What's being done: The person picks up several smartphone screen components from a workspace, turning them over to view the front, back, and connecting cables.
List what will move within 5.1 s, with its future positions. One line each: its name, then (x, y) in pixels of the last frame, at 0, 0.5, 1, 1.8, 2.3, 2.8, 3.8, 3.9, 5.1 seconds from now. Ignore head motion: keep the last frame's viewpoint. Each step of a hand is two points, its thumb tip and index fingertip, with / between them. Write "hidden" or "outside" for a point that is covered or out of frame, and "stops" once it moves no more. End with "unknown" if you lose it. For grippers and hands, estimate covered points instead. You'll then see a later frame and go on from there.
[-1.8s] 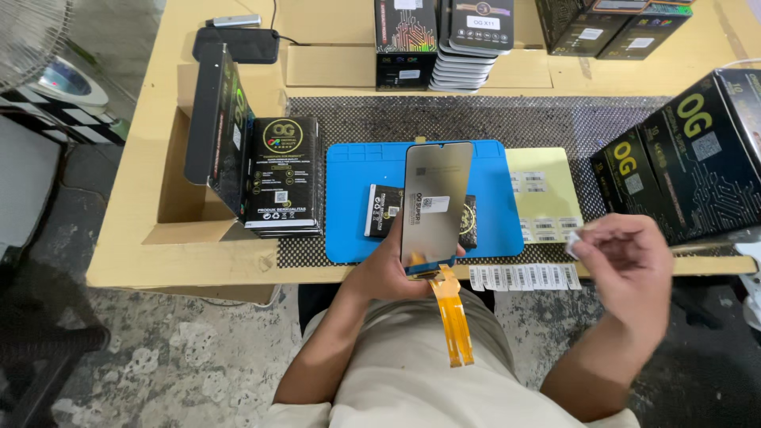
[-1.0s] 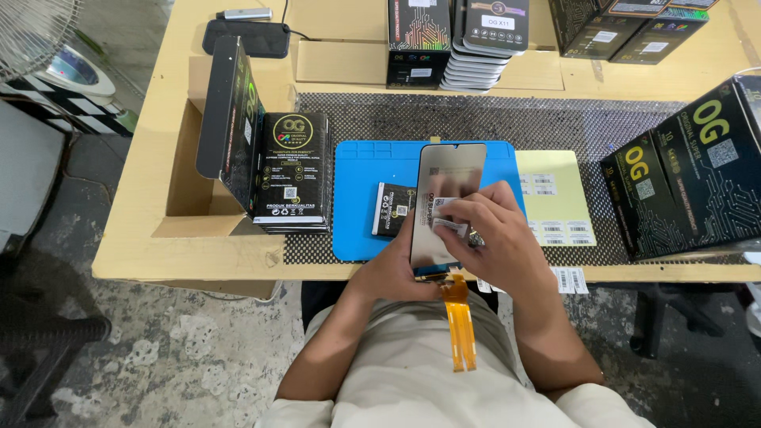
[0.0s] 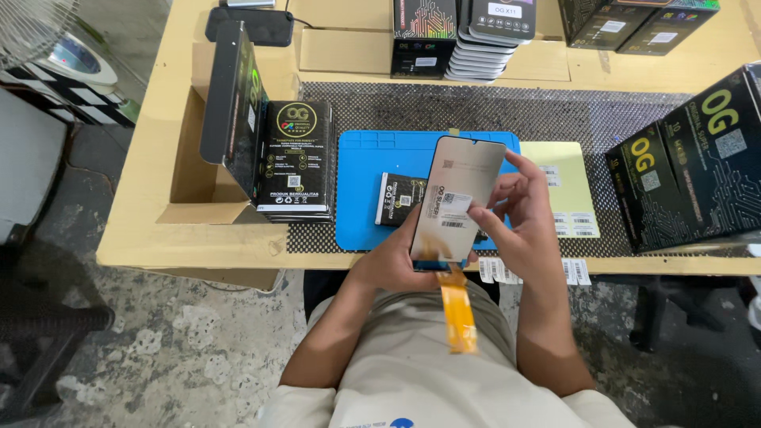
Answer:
phone screen with orange flex cable: (458, 201) (446, 175) (565, 196) (590, 192) (600, 191) hidden hidden hidden hidden
black OG packaging sleeve: (409, 202) (409, 202) (409, 202) (466, 212) (476, 214) (481, 208) (583, 174) (579, 176) (555, 182)
left hand: (459, 293)/(461, 209) (449, 227)/(445, 166) (488, 254)/(482, 165) (464, 255)/(473, 183) (476, 259)/(478, 182) (483, 254)/(468, 177) (478, 249)/(488, 216) (461, 255)/(469, 225) (324, 230)/(317, 202)
right hand: (475, 211)/(513, 154) (462, 252)/(483, 193) (543, 222)/(552, 216) (554, 226)/(565, 204) (548, 216)/(570, 187) (506, 252)/(523, 191) (592, 216)/(607, 188) (587, 216)/(601, 191) (506, 235)/(496, 221)

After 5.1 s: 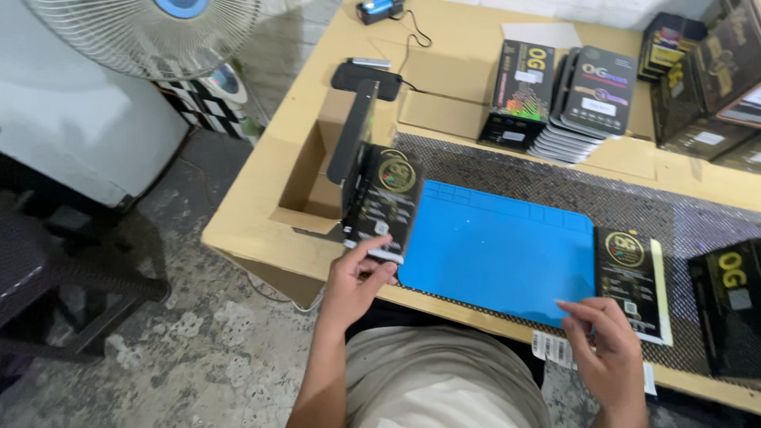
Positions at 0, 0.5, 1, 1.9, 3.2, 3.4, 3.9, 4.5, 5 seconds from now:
black OG packaging sleeve: (388, 204) (471, 282) (508, 288) (501, 288) (489, 248) stops
phone screen with orange flex cable: hidden hidden hidden hidden (559, 298) (558, 286) (536, 251) (507, 227) (543, 279)
clear printed protective film: hidden hidden hidden hidden (559, 298) (558, 286) (536, 251) (495, 264) (541, 292)
left hand: (393, 266)/(392, 240) (430, 308)/(437, 303) (456, 287)/(461, 234) (466, 315)/(464, 252) (501, 307)/(512, 274) (500, 307)/(511, 296) (500, 311)/(507, 289) (491, 285)/(490, 265) (483, 301)/(495, 285)
right hand: (568, 318)/(559, 302) (551, 326)/(551, 288) (566, 319)/(579, 312) (547, 314)/(535, 299) (620, 288)/(612, 285) (629, 259)/(610, 253) (588, 207)/(595, 208) (502, 313)/(502, 312) (629, 317)/(625, 315)

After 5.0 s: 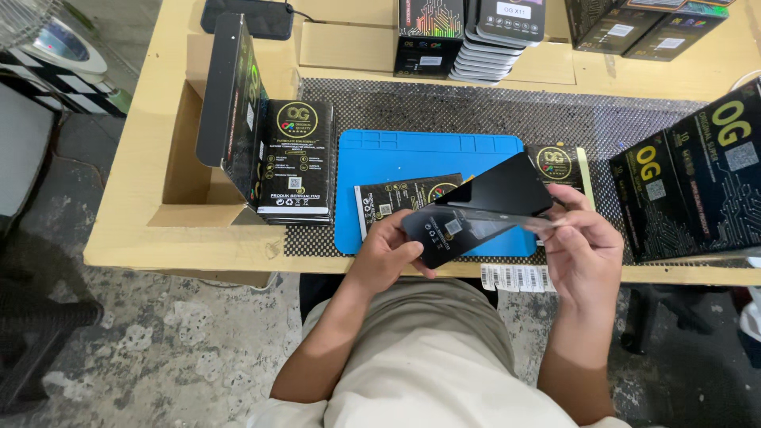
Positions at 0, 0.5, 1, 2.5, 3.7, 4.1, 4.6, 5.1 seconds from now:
phone screen with orange flex cable: (478, 209) (478, 194) (471, 192) (492, 203) (464, 205) (458, 192) (455, 195) (454, 198)
clear printed protective film: (478, 224) (482, 216) (478, 228) (487, 271) (461, 270) (460, 237) (457, 251) (459, 250)
left hand: (424, 247)/(433, 227) (428, 233)/(428, 203) (416, 224)/(417, 203) (412, 229)/(410, 195) (389, 223)/(390, 189) (390, 218)/(390, 190) (381, 223)/(379, 191) (384, 227)/(385, 196)
right hand: (561, 227)/(558, 227) (555, 243)/(548, 238) (553, 253)/(545, 243) (562, 286)/(558, 282) (541, 289)/(542, 282) (550, 250)/(549, 247) (546, 263)/(544, 257) (545, 259)/(542, 255)

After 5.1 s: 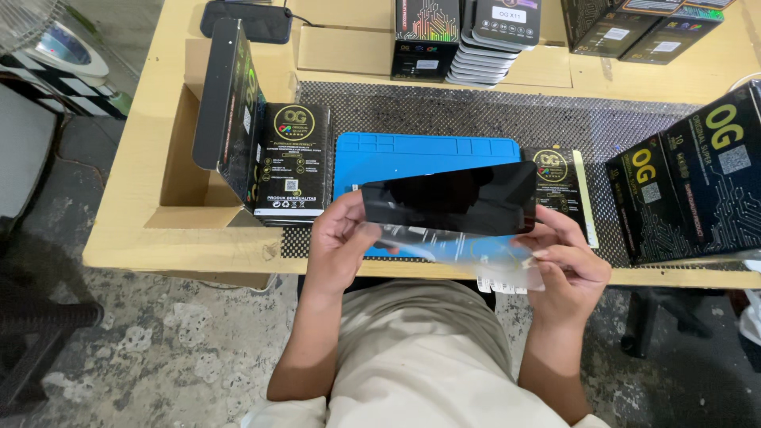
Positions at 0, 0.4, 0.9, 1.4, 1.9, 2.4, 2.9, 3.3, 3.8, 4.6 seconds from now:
phone screen with orange flex cable: (449, 200) (454, 207) (455, 217) (452, 235) (466, 230) (470, 212) (473, 199) (480, 198) (473, 200) (473, 212)
clear printed protective film: (454, 252) (455, 211) (455, 218) (452, 236) (466, 232) (471, 218) (476, 185) (483, 179) (477, 182) (486, 193)
left hand: (380, 229)/(381, 198) (385, 225)/(388, 195) (381, 227)/(388, 194) (383, 218)/(395, 201) (391, 211)/(399, 207) (398, 205)/(403, 201) (395, 186)/(391, 182) (396, 180)/(390, 178) (389, 180)/(386, 175) (405, 194)/(401, 198)
right hand: (540, 262)/(537, 257) (550, 246)/(548, 236) (540, 242)/(546, 240) (520, 268)/(523, 270) (532, 255)/(540, 252) (550, 206)/(554, 208) (573, 177)/(580, 176) (587, 170)/(597, 170) (581, 173)/(591, 175) (587, 184)/(593, 185)

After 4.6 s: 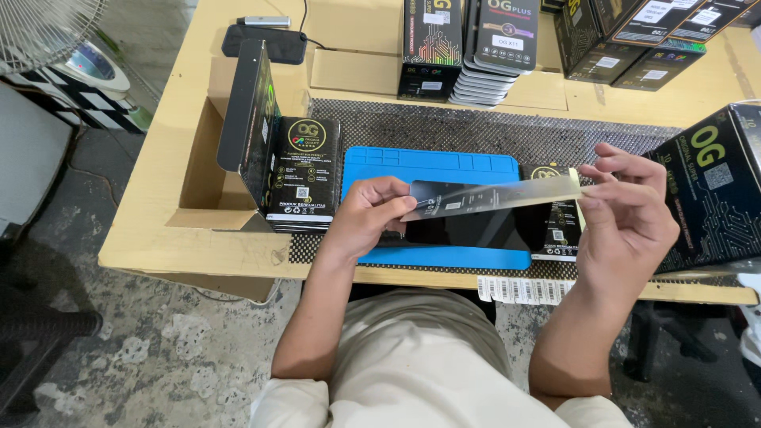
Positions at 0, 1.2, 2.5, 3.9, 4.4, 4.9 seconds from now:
phone screen with orange flex cable: (478, 218) (481, 204) (479, 176) (414, 188) (408, 193) (406, 195)
clear printed protective film: (491, 197) (484, 206) (479, 176) (414, 188) (408, 193) (406, 195)
left hand: (414, 199)/(410, 203) (405, 186)/(405, 186) (408, 198)/(415, 185) (410, 213)/(406, 181) (396, 214)/(394, 198) (374, 200)/(391, 192)
right hand: (586, 188)/(591, 189) (573, 224)/(570, 232) (580, 219)/(592, 167) (425, 223)/(419, 217) (421, 230)/(416, 220) (417, 232)/(411, 222)

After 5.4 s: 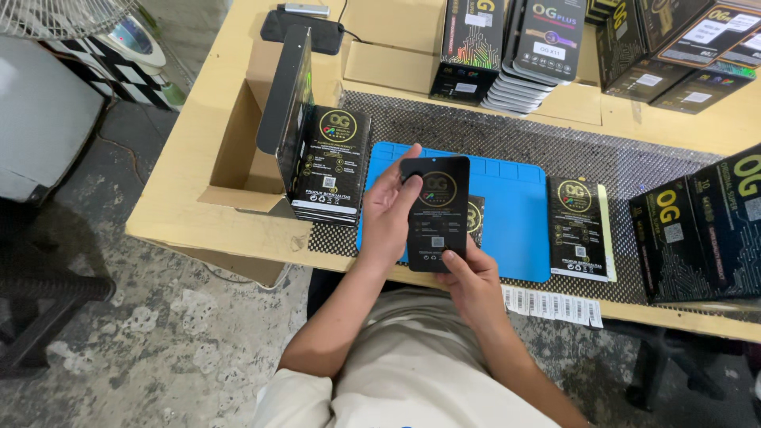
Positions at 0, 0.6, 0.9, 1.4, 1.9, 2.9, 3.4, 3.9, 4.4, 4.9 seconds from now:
phone screen with orange flex cable: (435, 214) (484, 198) (453, 177) (450, 184) (463, 181) (468, 194) (471, 227) (485, 275) (490, 300) (486, 271)
clear printed protective film: (435, 214) (484, 198) hidden hidden hidden hidden hidden hidden hidden hidden
left hand: (419, 180)/(414, 150) (438, 201)/(423, 150) (475, 244)/(474, 182) (446, 226)/(448, 177) (447, 242)/(469, 187) (470, 267)/(469, 199) (463, 302)/(477, 254) (456, 337)/(445, 338) (462, 349)/(467, 348) (460, 320)/(464, 321)
right hand: (444, 249)/(444, 231) (477, 246)/(476, 236) (450, 251)/(469, 210) (452, 268)/(485, 220) (470, 271)/(494, 236) (486, 278)/(502, 247) (480, 325)/(471, 302) (485, 332)/(477, 312) (523, 328)/(515, 299) (526, 283)/(492, 203)

